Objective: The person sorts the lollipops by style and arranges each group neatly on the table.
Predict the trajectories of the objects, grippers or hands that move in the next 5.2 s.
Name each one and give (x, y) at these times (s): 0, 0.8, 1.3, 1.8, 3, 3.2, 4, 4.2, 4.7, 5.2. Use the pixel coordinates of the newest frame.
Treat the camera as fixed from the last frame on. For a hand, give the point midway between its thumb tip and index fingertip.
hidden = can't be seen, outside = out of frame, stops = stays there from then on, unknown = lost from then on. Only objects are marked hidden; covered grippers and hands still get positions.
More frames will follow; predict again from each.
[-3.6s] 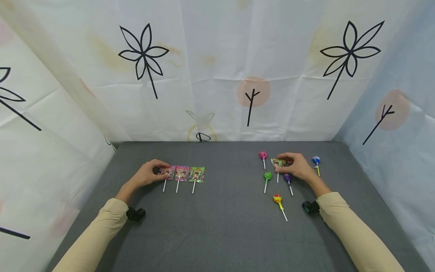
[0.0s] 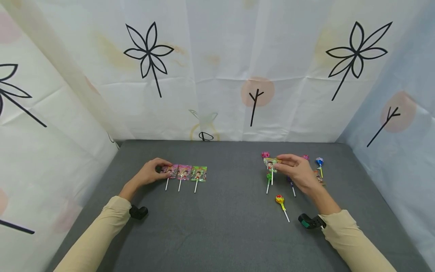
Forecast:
green flat-wrapped lollipop: (271, 165) (249, 169) (232, 173) (220, 174) (213, 174) stops
right hand: (276, 163) (253, 167) (234, 170) (222, 171) (214, 170) (214, 170) (226, 164) (236, 162) (268, 168) (302, 178)

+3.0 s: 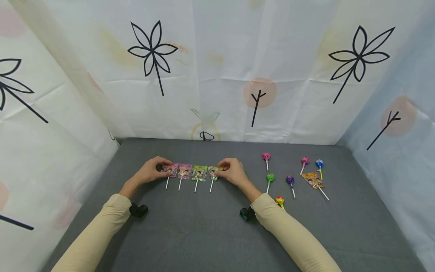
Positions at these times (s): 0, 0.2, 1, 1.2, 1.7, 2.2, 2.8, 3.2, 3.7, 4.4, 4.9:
right hand: (215, 170) (215, 170) (227, 164) (237, 162) (269, 169) (303, 179) (324, 180) (321, 177) (317, 174) (315, 176) (312, 177)

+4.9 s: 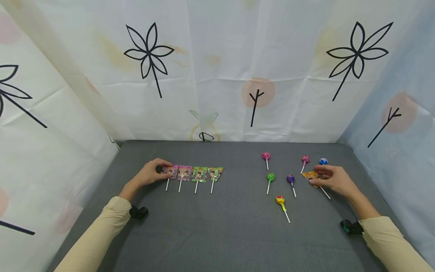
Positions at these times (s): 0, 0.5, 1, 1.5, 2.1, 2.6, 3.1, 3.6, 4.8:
orange flat-wrapped lollipop: (313, 178) (312, 177) (313, 178) (314, 178) (315, 177) (317, 176) (319, 179) (323, 176) (297, 170)
right hand: (313, 176) (312, 177) (312, 179) (312, 179) (312, 178) (314, 177) (320, 175) (325, 173) (300, 167)

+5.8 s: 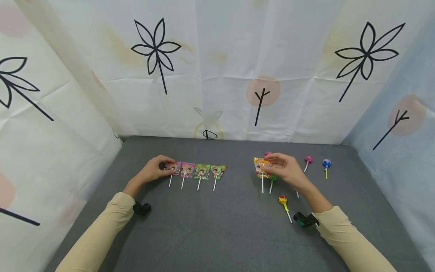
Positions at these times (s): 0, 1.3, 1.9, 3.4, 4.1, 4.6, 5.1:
orange flat-wrapped lollipop: (262, 168) (235, 176) stops
yellow round lollipop: (283, 201) (283, 201) (283, 201) (283, 201) (279, 195) stops
right hand: (264, 166) (235, 173) (234, 171) (267, 154) stops

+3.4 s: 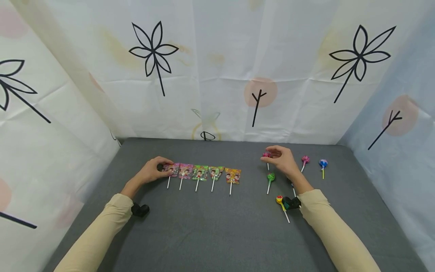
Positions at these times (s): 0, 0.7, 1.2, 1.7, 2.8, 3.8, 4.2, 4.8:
pink round lollipop: (266, 156) (266, 157) (266, 158) (267, 157) (248, 166) (187, 186) (174, 195) (164, 199)
yellow round lollipop: (280, 201) (276, 195) stops
right hand: (264, 155) (264, 156) (265, 157) (265, 156) (247, 165) (184, 186) (172, 195) (162, 199)

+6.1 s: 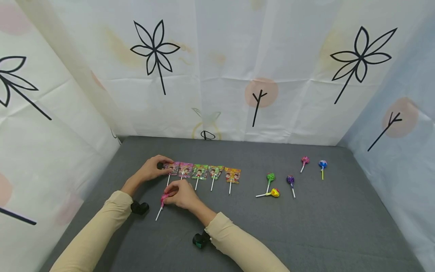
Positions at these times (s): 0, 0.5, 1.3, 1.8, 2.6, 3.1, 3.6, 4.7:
left hand: (171, 167) (170, 167) (167, 168) (162, 182) (166, 197) stops
right hand: (161, 199) (163, 198) (167, 194) (186, 189) (233, 184) (266, 181) (274, 188) (273, 194)

